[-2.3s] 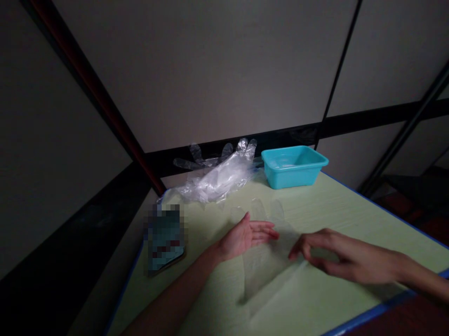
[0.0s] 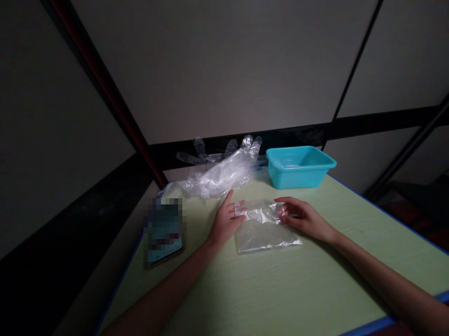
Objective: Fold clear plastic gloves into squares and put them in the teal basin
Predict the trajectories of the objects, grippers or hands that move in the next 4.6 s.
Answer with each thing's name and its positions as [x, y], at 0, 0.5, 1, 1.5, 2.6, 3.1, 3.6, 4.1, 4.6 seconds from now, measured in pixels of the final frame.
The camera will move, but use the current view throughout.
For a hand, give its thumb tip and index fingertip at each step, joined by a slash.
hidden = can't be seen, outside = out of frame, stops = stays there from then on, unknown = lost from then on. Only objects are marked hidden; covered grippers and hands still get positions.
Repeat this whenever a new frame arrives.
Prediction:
clear plastic glove: [265, 228] [264, 229] [264, 228] [260, 228] [263, 228] [262, 225] [271, 252] [265, 242] [266, 231]
left hand: [248, 217]/[231, 191] [245, 219]/[229, 192] [244, 222]/[239, 194] [275, 276]/[268, 233] [263, 261]/[263, 232] [252, 243]/[261, 240] [251, 227]/[249, 233] [256, 214]/[251, 220] [255, 204]/[259, 193]
right hand: [282, 219]/[275, 203] [279, 220]/[275, 208] [281, 221]/[277, 213] [284, 296]/[268, 242] [293, 247]/[289, 248] [294, 228]/[285, 229] [292, 220]/[296, 230] [285, 230]/[292, 234] [305, 222]/[309, 223]

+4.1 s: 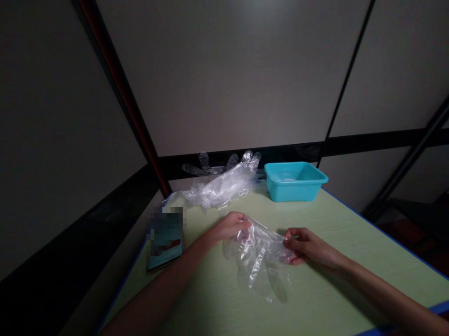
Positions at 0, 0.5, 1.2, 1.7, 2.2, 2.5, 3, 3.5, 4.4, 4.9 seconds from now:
clear plastic glove: [261, 252] [263, 241] [263, 237] [263, 237] [263, 238] [263, 238] [261, 241] stops
left hand: [254, 225]/[249, 230] [253, 215]/[257, 204] [263, 273]/[270, 253] [263, 268]/[267, 252] [256, 262]/[263, 267] [257, 269]/[261, 267] [261, 252]/[254, 221] [263, 261]/[254, 227] [261, 262]/[254, 227] [259, 262]/[251, 226]
right hand: [280, 241]/[287, 245] [299, 233]/[303, 235] [274, 250]/[264, 219] [274, 249]/[267, 218] [274, 254]/[265, 220] unknown

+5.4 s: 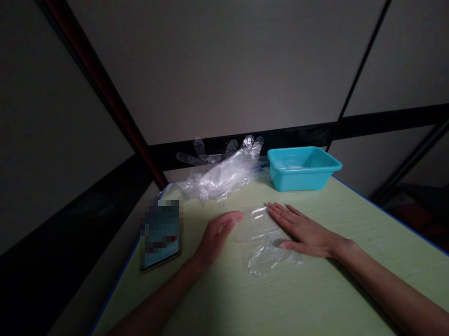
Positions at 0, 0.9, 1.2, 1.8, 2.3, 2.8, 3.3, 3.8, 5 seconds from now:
left hand: [236, 220]/[243, 217] [237, 218]/[239, 216] [239, 221]/[242, 219] [240, 227]/[244, 224] [240, 230]/[245, 222] [245, 238]/[253, 218] [246, 240]/[250, 217] [245, 239]/[249, 217] [238, 223]/[241, 214]

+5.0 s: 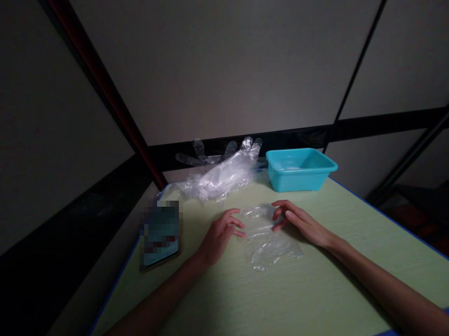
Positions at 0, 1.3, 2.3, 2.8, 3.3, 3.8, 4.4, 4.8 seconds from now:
clear plastic glove: [267, 235] [266, 234] [266, 236] [264, 234] [264, 235] [262, 234] [261, 231] [259, 218]
right hand: [286, 212]/[274, 207] [287, 203]/[279, 201] [290, 197]/[289, 199] [313, 248]/[310, 252] [306, 260]/[310, 265] [307, 255]/[291, 248] [294, 236]/[282, 232] [281, 216]/[286, 220]

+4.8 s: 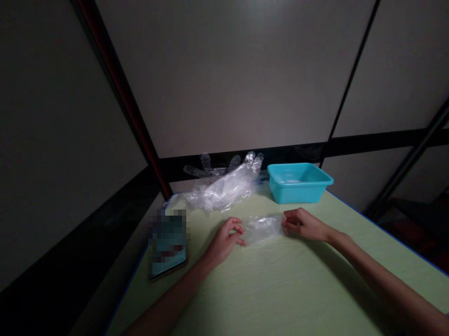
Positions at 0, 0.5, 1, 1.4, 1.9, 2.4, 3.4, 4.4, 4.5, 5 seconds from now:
clear plastic glove: [263, 229] [262, 225] [261, 224] [255, 235] [255, 232] [255, 232] [256, 232] [256, 233] stops
left hand: [241, 234]/[242, 225] [240, 228]/[238, 220] [245, 237]/[239, 216] [226, 231]/[231, 210] [273, 253]/[277, 227] [277, 272]/[279, 239] [281, 279]/[283, 242] [280, 270]/[275, 236] [273, 264]/[270, 233] [245, 232]/[244, 212]
right hand: [284, 226]/[288, 231] [282, 222]/[276, 211] [281, 223]/[274, 207] [278, 231]/[272, 219] [288, 244]/[281, 244] [288, 246]/[279, 244] [287, 246]/[282, 244] [284, 259]/[273, 252] stops

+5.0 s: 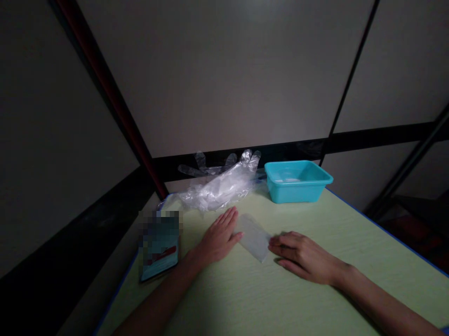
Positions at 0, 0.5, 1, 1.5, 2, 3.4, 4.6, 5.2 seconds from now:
clear plastic glove: [253, 237] [251, 235] [252, 234] [254, 235] [254, 233] [259, 227] [256, 225] [254, 225]
left hand: [240, 233]/[240, 213] [256, 274]/[266, 258] [258, 269]/[264, 260] [253, 265]/[258, 263] [251, 264]/[258, 264] [250, 235]/[247, 220] [249, 232]/[237, 205] [249, 230]/[238, 207]
right hand: [280, 264]/[268, 253] [284, 248]/[273, 245] [287, 250]/[272, 247] [280, 247]/[277, 248] [277, 252]/[273, 251] [262, 222]/[265, 223] [263, 217]/[264, 220] [249, 251]/[248, 220]

